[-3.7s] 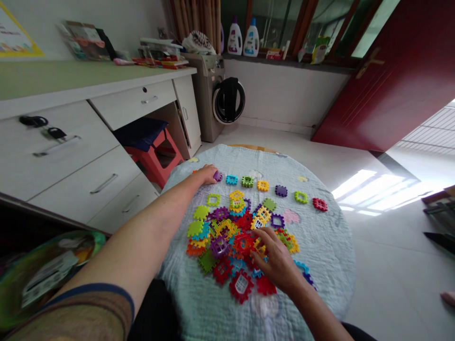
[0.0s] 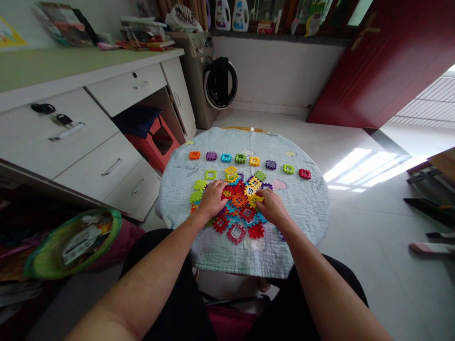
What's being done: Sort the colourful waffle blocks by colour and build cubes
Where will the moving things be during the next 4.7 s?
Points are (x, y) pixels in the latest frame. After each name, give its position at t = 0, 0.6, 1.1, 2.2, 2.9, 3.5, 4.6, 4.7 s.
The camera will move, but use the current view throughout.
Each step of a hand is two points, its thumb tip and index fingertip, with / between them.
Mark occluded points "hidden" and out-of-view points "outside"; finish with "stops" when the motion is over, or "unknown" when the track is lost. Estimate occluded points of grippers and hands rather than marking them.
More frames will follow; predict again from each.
red waffle block: (247, 215) (247, 215) (243, 212) (239, 199) (235, 199) (235, 200) (249, 198) (267, 190)
left hand: (226, 198)/(230, 185) (225, 200)/(227, 189) (233, 206)/(236, 192) (236, 199)/(234, 195) (220, 189)/(221, 186) (237, 197)/(237, 192) (246, 200)/(243, 192) (244, 198)/(241, 190)
right hand: (258, 201)/(255, 196) (262, 202)/(259, 203) (248, 216)/(246, 216) (240, 209)/(240, 193) (236, 205)/(233, 193) (233, 205)/(229, 188) (250, 202)/(247, 193) (264, 197)/(262, 185)

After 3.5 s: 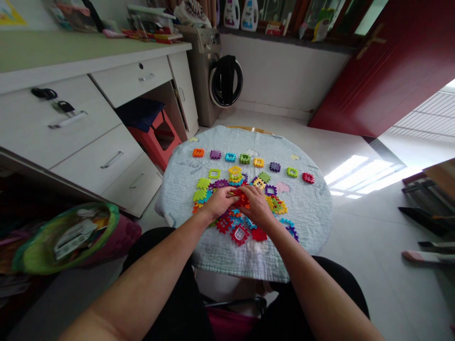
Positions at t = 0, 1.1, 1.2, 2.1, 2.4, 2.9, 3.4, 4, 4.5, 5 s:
red waffle block: (242, 201) (256, 200) (274, 193) (307, 175) (307, 175) stops
left hand: (244, 199)/(243, 193) (253, 202)/(249, 194) (251, 200)/(247, 192) (242, 192)/(239, 186) (242, 193)/(239, 186) (239, 191)/(236, 184) (234, 189)/(233, 185) (235, 193)/(237, 190) (236, 195)/(239, 192) (237, 197)/(240, 194)
right hand: (239, 206)/(235, 189) (256, 204)/(253, 195) (269, 199)/(268, 187) (307, 182)/(306, 173) (307, 183)/(306, 174) (307, 182)/(309, 168) (277, 205)/(276, 194) (263, 211)/(261, 204) (269, 208)/(267, 203) (269, 202)/(265, 199)

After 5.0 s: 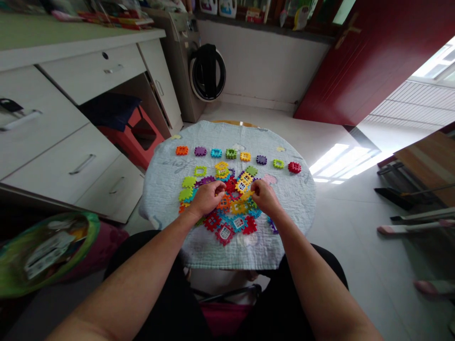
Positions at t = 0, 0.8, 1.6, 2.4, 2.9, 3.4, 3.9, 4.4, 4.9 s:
yellow waffle block: (237, 207) (235, 206) (233, 200) (248, 199) (248, 197) (236, 198) (238, 194) (246, 154) (245, 154)
left hand: (223, 193)/(226, 190) (225, 196)/(229, 190) (237, 199)/(234, 190) (226, 189)/(225, 183) (230, 194)/(230, 188) (237, 198)/(235, 192) (233, 195)/(231, 187) (201, 168)/(199, 165) (196, 166)/(194, 162)
right hand: (255, 195)/(251, 192) (237, 215)/(235, 202) (232, 211)/(227, 194) (250, 206)/(245, 193) (249, 204)/(246, 194) (237, 206)/(232, 193) (236, 200)/(234, 188) (245, 161)/(247, 151) (245, 161)/(245, 151)

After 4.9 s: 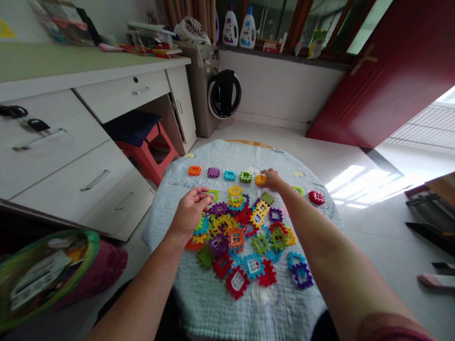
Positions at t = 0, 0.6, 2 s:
yellow open-frame waffle block: (235, 191) (228, 197) hidden
left hand: (212, 198)/(209, 191) (205, 223)/(206, 206) (216, 219)/(216, 214)
right hand: (260, 187)/(260, 174) (226, 207)/(227, 199) (286, 238)/(280, 233)

